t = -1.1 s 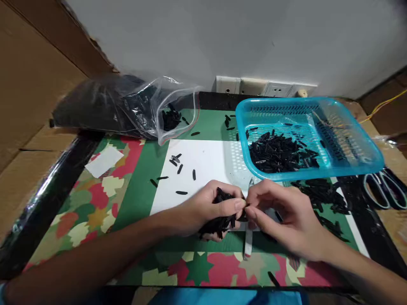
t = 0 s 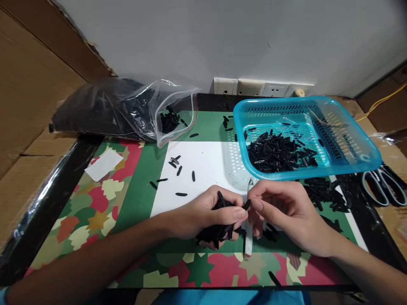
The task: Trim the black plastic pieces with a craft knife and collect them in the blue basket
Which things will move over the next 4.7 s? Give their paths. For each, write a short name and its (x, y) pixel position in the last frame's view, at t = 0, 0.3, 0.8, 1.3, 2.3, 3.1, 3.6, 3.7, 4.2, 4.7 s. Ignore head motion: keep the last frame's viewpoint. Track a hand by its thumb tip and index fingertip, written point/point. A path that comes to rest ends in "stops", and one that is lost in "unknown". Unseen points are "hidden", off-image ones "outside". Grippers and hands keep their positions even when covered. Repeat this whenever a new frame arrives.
handful of black plastic pieces: (217, 225) (217, 226) (218, 227) (217, 228) (215, 231) (202, 202) (210, 212) (214, 221) (213, 287) (206, 274)
small black plastic piece: (246, 205) (247, 205) (249, 208) (248, 207) (248, 209) (220, 178) (206, 163) (206, 163) (206, 163) (218, 175)
left hand: (251, 213)/(238, 227) (253, 212)/(240, 226) (253, 215)/(236, 229) (252, 216)/(234, 228) (247, 213)/(236, 225) (219, 171)/(215, 190) (232, 182)/(229, 201) (240, 195)/(232, 212) outside/(244, 293) (249, 276)/(235, 276)
right hand: (248, 206)/(250, 216) (248, 206)/(249, 216) (251, 210)/(255, 222) (248, 212)/(253, 219) (255, 210)/(247, 216) (243, 209)/(239, 208) (234, 219)/(234, 219) (247, 220)/(246, 224) (228, 196)/(200, 176) (213, 182)/(205, 184)

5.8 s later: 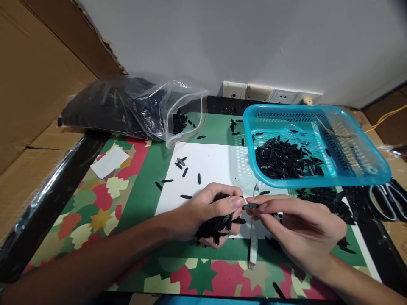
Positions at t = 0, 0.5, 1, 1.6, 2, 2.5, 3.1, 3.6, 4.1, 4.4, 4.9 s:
small black plastic piece: hidden hidden hidden hidden hidden hidden (237, 197) (247, 208) (248, 202) stops
left hand: (248, 199)/(233, 215) (243, 201)/(233, 212) (245, 194)/(232, 210) (243, 192)/(231, 210) (240, 194)/(229, 212) (241, 194)/(229, 212) (238, 189)/(228, 213) (243, 198)/(232, 221) (245, 196)/(228, 218) stops
right hand: (260, 210)/(260, 215) (257, 213)/(255, 207) (254, 207)/(252, 208) (253, 206)/(251, 205) (251, 208)/(250, 207) (251, 208)/(251, 206) (299, 178)/(298, 166) (257, 210)/(249, 211) (259, 208)/(251, 206) (257, 205)/(250, 204) (256, 204)/(250, 203)

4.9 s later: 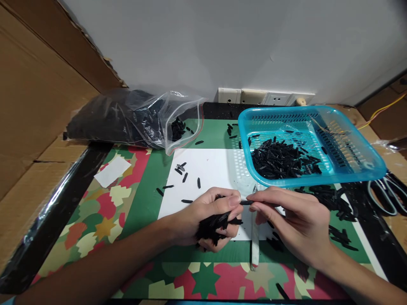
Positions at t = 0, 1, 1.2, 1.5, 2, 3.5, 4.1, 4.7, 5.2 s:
small black plastic piece: (245, 202) (246, 199) (247, 200) (248, 200) (247, 198) (304, 168) hidden hidden hidden
small black plastic piece: hidden hidden hidden hidden hidden hidden (239, 214) (245, 202) (245, 201)
left hand: (240, 196)/(227, 217) (239, 194)/(229, 215) (242, 197)/(229, 217) (244, 200)/(230, 219) (243, 197)/(228, 218) (236, 185)/(226, 209) (238, 186)/(229, 210) (238, 189)/(230, 213) (238, 192)/(228, 216)
right hand: (254, 205)/(248, 204) (255, 202)/(252, 212) (255, 201)/(254, 217) (254, 199)/(255, 219) (254, 202)/(248, 199) (301, 176)/(302, 166) (253, 215)/(243, 219) (261, 202)/(256, 208) (259, 199)/(255, 204)

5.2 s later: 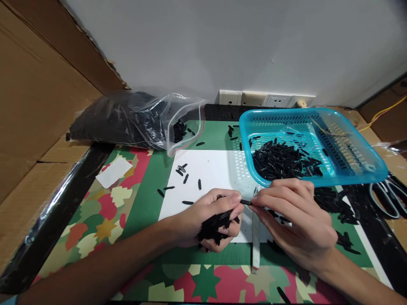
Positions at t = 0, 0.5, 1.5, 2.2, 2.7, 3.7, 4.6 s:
small black plastic piece: (246, 202) (246, 202) (246, 201) (245, 200) (256, 192) hidden hidden
left hand: (239, 193)/(229, 217) (240, 193)/(230, 217) (241, 193)/(230, 216) (238, 191)/(230, 215) (235, 188)/(228, 211) (247, 199)/(236, 217) (240, 198)/(228, 219)
right hand: (260, 201)/(256, 206) (258, 200)/(256, 206) (259, 200)/(257, 205) (258, 199)/(256, 205) (267, 194)/(266, 200) (247, 243)/(232, 228) (262, 208)/(254, 212)

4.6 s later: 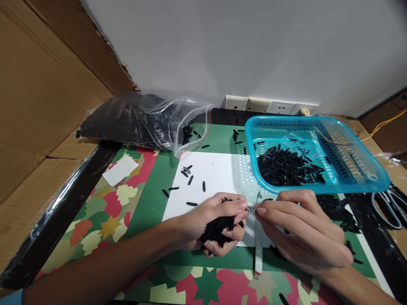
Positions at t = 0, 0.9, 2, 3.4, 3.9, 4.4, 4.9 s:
handful of black plastic pieces: (219, 230) (220, 229) (215, 218) (219, 230) (219, 230) (220, 234) (221, 235)
white craft knife: (259, 237) (259, 237) (262, 253) (335, 198) (330, 199) (309, 195) (317, 197)
small black plastic piece: (251, 208) (252, 207) (243, 190) (251, 206) (252, 207) (253, 214) (255, 217)
left hand: (246, 200)/(233, 221) (249, 199)/(236, 221) (239, 186)/(229, 204) (247, 202)/(233, 219) (250, 202)/(233, 220) (250, 208)/(236, 227) (253, 211)/(236, 228)
right hand: (267, 211)/(260, 215) (268, 208)/(262, 212) (259, 234)/(257, 238) (312, 193)/(323, 192) (306, 195)/(304, 203) (292, 195)/(290, 207) (292, 198)/(287, 214)

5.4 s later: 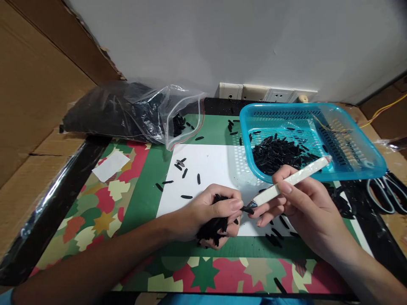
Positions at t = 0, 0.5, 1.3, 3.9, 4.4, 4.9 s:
handful of black plastic pieces: (213, 228) (212, 229) (211, 226) (204, 234) stops
white craft knife: (289, 182) (284, 183) (297, 185) hidden (316, 264) (290, 276)
small black plastic piece: (247, 210) (247, 209) (247, 206) (241, 233) (240, 233) hidden
left hand: (245, 201)/(230, 219) (244, 200)/(230, 218) (244, 199)/(227, 217) (247, 222)/(220, 233) (247, 223)/(220, 233) (247, 228)/(226, 236)
right hand: (278, 182)/(279, 195) (275, 180)/(276, 193) (289, 180)/(289, 193) unknown

